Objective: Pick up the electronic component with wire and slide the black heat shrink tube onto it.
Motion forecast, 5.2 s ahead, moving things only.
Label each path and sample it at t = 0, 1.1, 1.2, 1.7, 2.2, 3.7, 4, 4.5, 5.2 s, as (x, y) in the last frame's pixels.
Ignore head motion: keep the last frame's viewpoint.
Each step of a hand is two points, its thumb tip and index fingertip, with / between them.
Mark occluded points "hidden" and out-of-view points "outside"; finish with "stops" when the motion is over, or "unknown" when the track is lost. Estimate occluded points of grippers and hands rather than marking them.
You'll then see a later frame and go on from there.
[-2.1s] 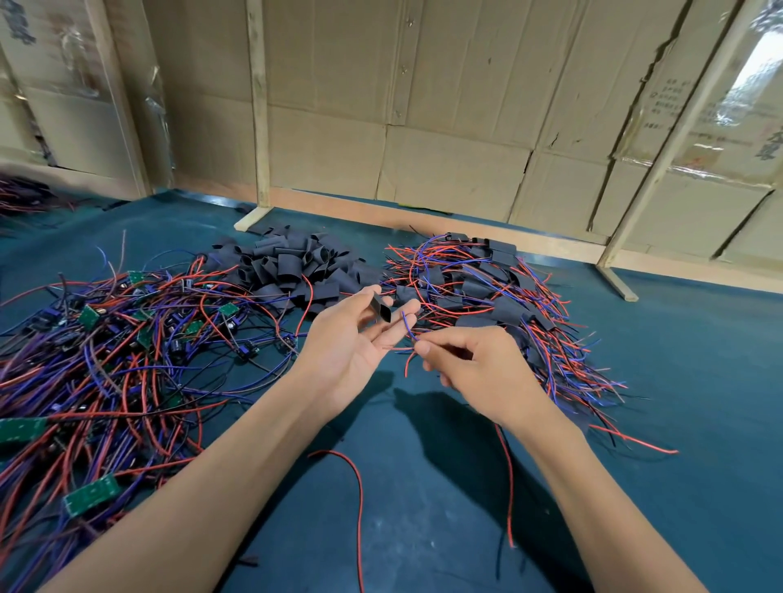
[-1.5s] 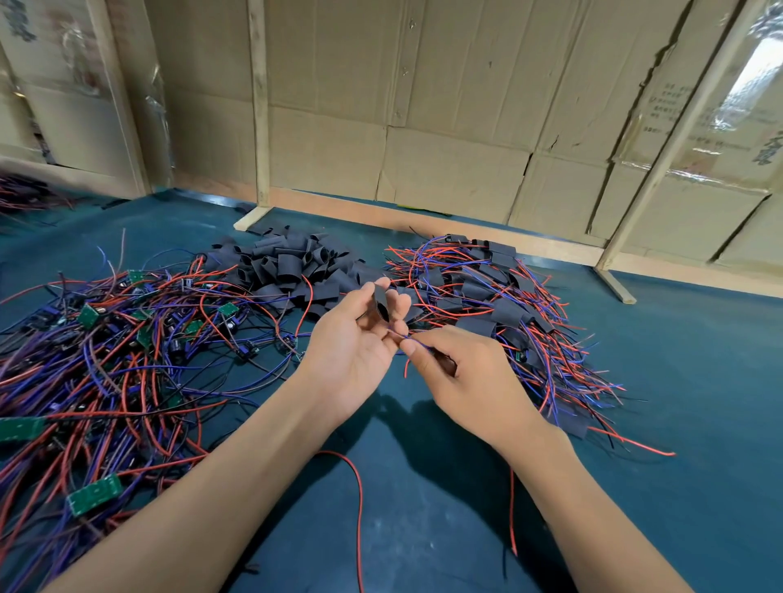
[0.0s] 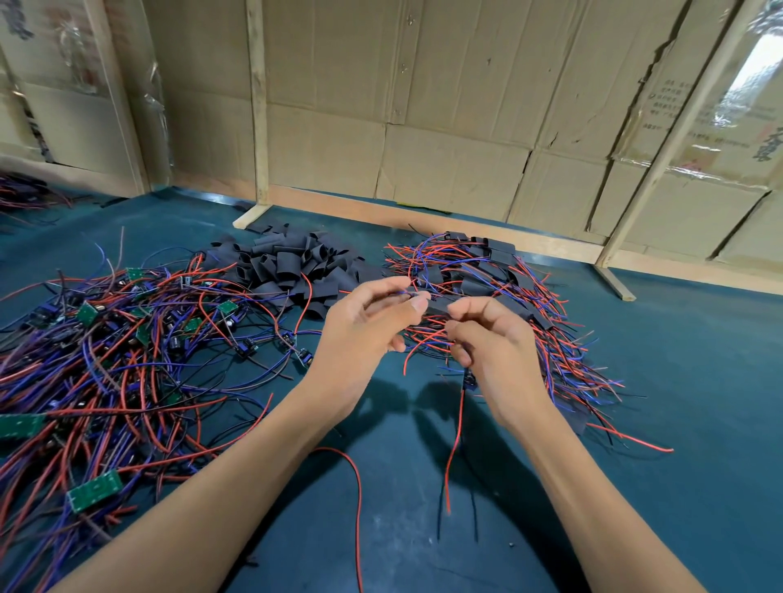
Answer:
small circuit board with colored wires: (470, 379) (460, 389) (461, 390) (460, 398) (461, 400) (437, 359) (454, 350) (458, 360) (404, 348)
black heat shrink tube: (410, 297) (433, 310) (424, 310) (430, 322) (435, 328) (424, 329) (439, 320) (437, 330) (396, 319)
left hand: (421, 302)/(413, 284) (414, 307)/(422, 292) (406, 301)/(417, 290) (407, 304)/(408, 273) (410, 310)/(415, 281) (349, 286)/(342, 270) (409, 285)/(419, 310) (426, 317)/(428, 333) (400, 305)/(394, 315)
right hand: (448, 324)/(448, 314) (435, 319)/(429, 295) (434, 318)/(430, 295) (415, 332)/(439, 290) (418, 333)/(422, 305) (420, 322)/(408, 337) (438, 311)/(423, 320) (431, 313)/(415, 324) (406, 352)/(395, 332)

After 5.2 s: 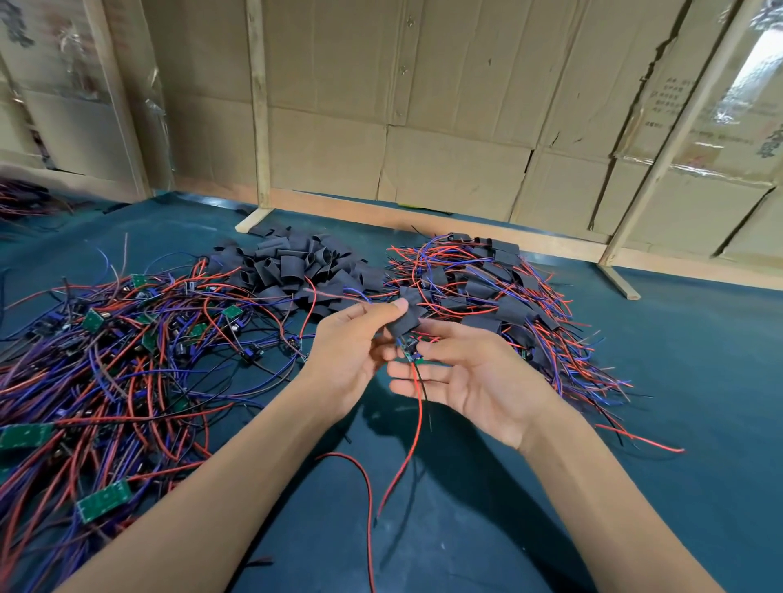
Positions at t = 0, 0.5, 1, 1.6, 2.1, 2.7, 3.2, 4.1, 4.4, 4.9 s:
small circuit board with colored wires: (411, 351) (419, 328) (428, 328) (425, 325) (471, 302) (500, 298) hidden hidden hidden hidden
black heat shrink tube: (403, 322) (408, 305) (411, 309) (416, 314) (466, 297) (498, 297) hidden hidden hidden hidden
small circuit board with colored wires: hidden hidden hidden hidden hidden (326, 340) (427, 318) (517, 319) (491, 329) (471, 365)
left hand: (406, 307)/(400, 318) (407, 299)/(421, 284) (403, 297)/(416, 290) (420, 316)/(426, 296) (389, 284)/(397, 298) (333, 341)/(319, 326) (429, 330)/(428, 257) (379, 326)/(369, 292) (368, 316)/(351, 303) (369, 309)/(344, 282)
right hand: (413, 355)/(401, 335) (435, 338)/(425, 332) (436, 333)/(422, 331) (436, 344)/(423, 328) (477, 321)/(478, 320) (531, 311)/(532, 278) (426, 318)/(423, 311) (519, 306)/(497, 289) (471, 302)/(450, 331) (432, 361)/(421, 364)

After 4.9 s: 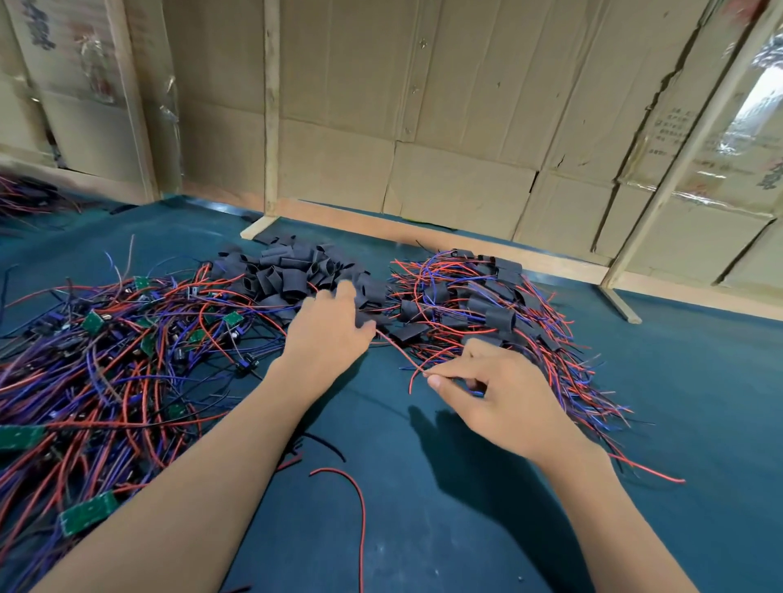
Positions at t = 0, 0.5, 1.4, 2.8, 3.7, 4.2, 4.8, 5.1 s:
small circuit board with colored wires: (471, 384) (500, 369) (509, 367) (472, 354) (439, 335) stops
black heat shrink tube: (363, 319) (393, 311) (404, 306) (443, 355) (417, 330) (415, 333) (422, 327) (431, 332)
left hand: (370, 321)/(347, 294) (405, 303)/(406, 297) (413, 325)/(411, 291) (428, 362)/(433, 338) (413, 340)/(418, 305) (410, 339)/(415, 318) (412, 332)/(421, 305) (427, 336)/(432, 308)
right hand: (432, 378)/(421, 380) (468, 366)/(462, 373) (475, 361)/(465, 371) (473, 371)/(468, 339) (450, 343)/(438, 336) (452, 342)/(448, 338) (460, 338)/(457, 338) (454, 341)/(455, 347)

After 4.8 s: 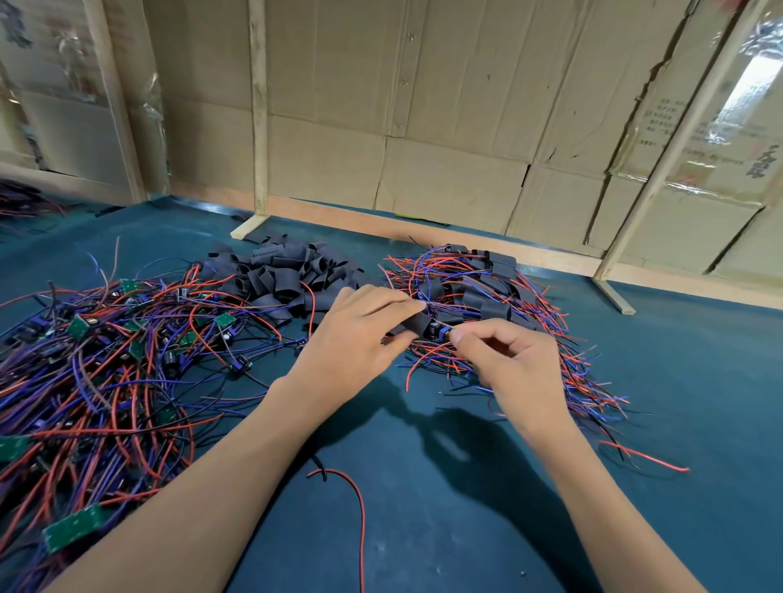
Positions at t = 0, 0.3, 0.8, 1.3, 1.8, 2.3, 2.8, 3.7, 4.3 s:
small circuit board with colored wires: (440, 330) (437, 330) (452, 307) (506, 320) (492, 323) (492, 323) (492, 323) (492, 323) hidden
black heat shrink tube: (417, 323) (427, 328) (445, 303) (497, 316) (492, 323) (492, 323) (492, 323) (492, 323) hidden
small circuit board with colored wires: hidden hidden hidden hidden hidden hidden (284, 355) (330, 367) (420, 336)
tangled bunch of wired circuit boards: (110, 389) (110, 389) (110, 389) (110, 389) (110, 389) (110, 389) (106, 401) (141, 411) (149, 408)
left hand: (407, 328)/(416, 301) (423, 332)/(427, 303) (420, 329)/(421, 267) (336, 329)/(325, 314) (305, 322)/(306, 312) (320, 218)/(306, 218) (157, 261)/(124, 246) (215, 310)/(185, 308) (209, 327)/(239, 253)
right hand: (455, 333)/(453, 333) (450, 336)/(451, 342) (458, 320)/(469, 339) (524, 326)/(521, 326) (422, 352)/(409, 344) (330, 425)/(319, 415) (156, 476)/(156, 415) (353, 339)/(348, 348) (398, 311)/(419, 321)

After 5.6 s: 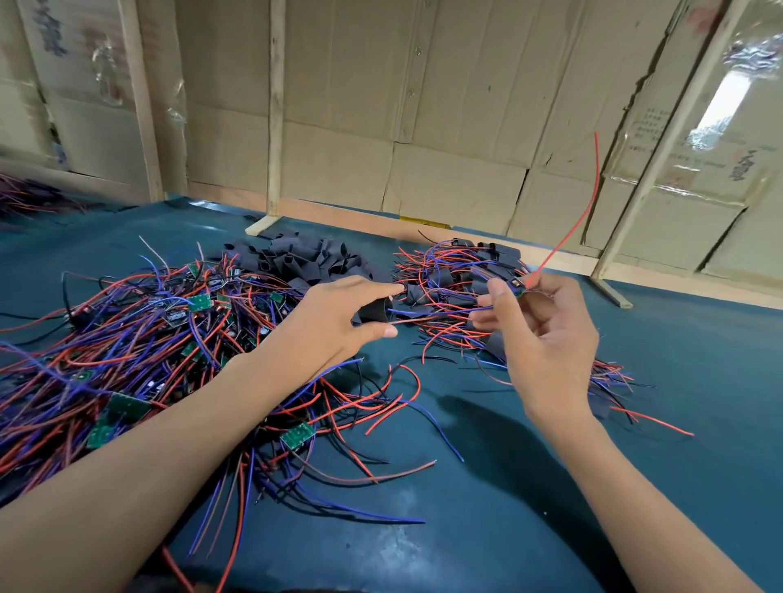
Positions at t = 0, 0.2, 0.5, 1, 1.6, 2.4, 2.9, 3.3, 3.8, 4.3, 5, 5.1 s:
small circuit board with colored wires: (517, 285) (522, 282) (517, 283) (523, 278) (518, 285) (511, 294) (493, 295) (462, 308) (440, 319) (426, 327) (536, 310) (542, 325)
black heat shrink tube: (374, 311) (375, 314) (372, 314) (372, 317) (375, 309) (372, 310) (382, 318) (399, 319) (409, 317) (414, 327) (528, 306) (540, 325)
left hand: (391, 329)/(398, 283) (389, 333)/(400, 286) (387, 332)/(397, 286) (389, 335)/(399, 289) (400, 326)/(402, 281) (396, 325)/(397, 287) (402, 340)/(410, 295) (409, 334)/(398, 298) (415, 329)/(404, 293) (421, 338)/(417, 301) (349, 327)/(349, 280) (349, 331)/(367, 285)
right hand: (499, 284)/(520, 287) (504, 280)/(526, 286) (498, 282)/(521, 286) (505, 278)/(525, 281) (499, 281)/(518, 285) (491, 292)/(510, 292) (471, 300)/(487, 311) (446, 309)/(448, 316) (433, 329)/(424, 318) (434, 327)/(430, 316) (556, 323)/(591, 310) (557, 319)/(598, 302)

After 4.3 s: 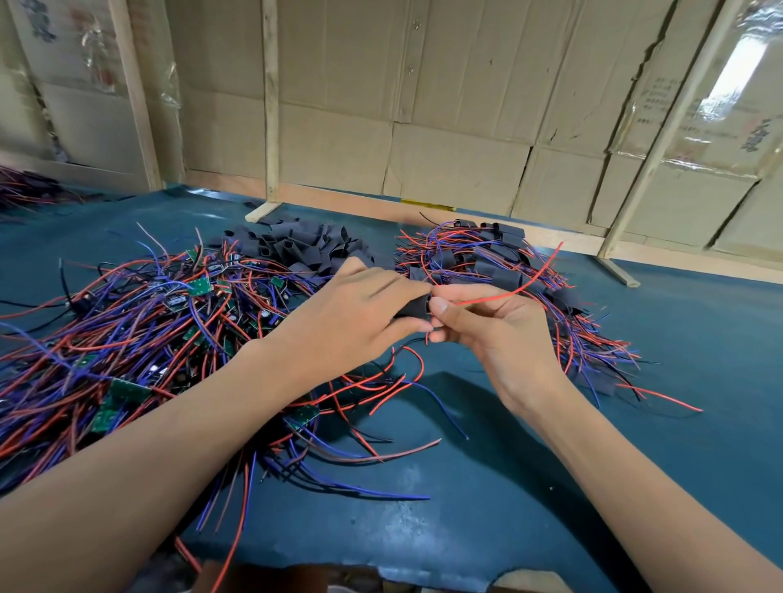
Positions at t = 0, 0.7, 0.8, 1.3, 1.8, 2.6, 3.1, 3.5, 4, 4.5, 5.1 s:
small circuit board with colored wires: (428, 307) (541, 289) (547, 304) hidden hidden hidden hidden hidden hidden hidden hidden
black heat shrink tube: (416, 307) (532, 285) (545, 304) hidden hidden hidden hidden hidden hidden hidden hidden
small circuit board with colored wires: hidden hidden hidden (324, 329) (340, 311) (439, 281) (456, 278) (476, 309) (457, 360) (487, 345) (497, 354)
black heat shrink tube: hidden hidden hidden hidden hidden (374, 248) (387, 269) (378, 263) (406, 283) (386, 272) (396, 280)
left hand: (424, 318)/(418, 281) (352, 310)/(350, 263) (351, 314)/(368, 268) (346, 304)/(353, 296) (336, 295)/(351, 298) (387, 271)/(369, 242) (394, 286)/(399, 231) (389, 282)/(388, 252) (402, 303)/(419, 258) (388, 290)/(405, 245) (394, 297)/(414, 251)
right hand: (436, 306)/(432, 296) (561, 301)/(597, 287) (562, 297)/(604, 279) (499, 277)/(528, 216) (324, 319)/(351, 322) (447, 293)/(443, 280) (455, 295)/(440, 272) (442, 300)/(440, 298) (417, 301)/(431, 336) (451, 269)/(438, 296) (443, 290)/(437, 305)

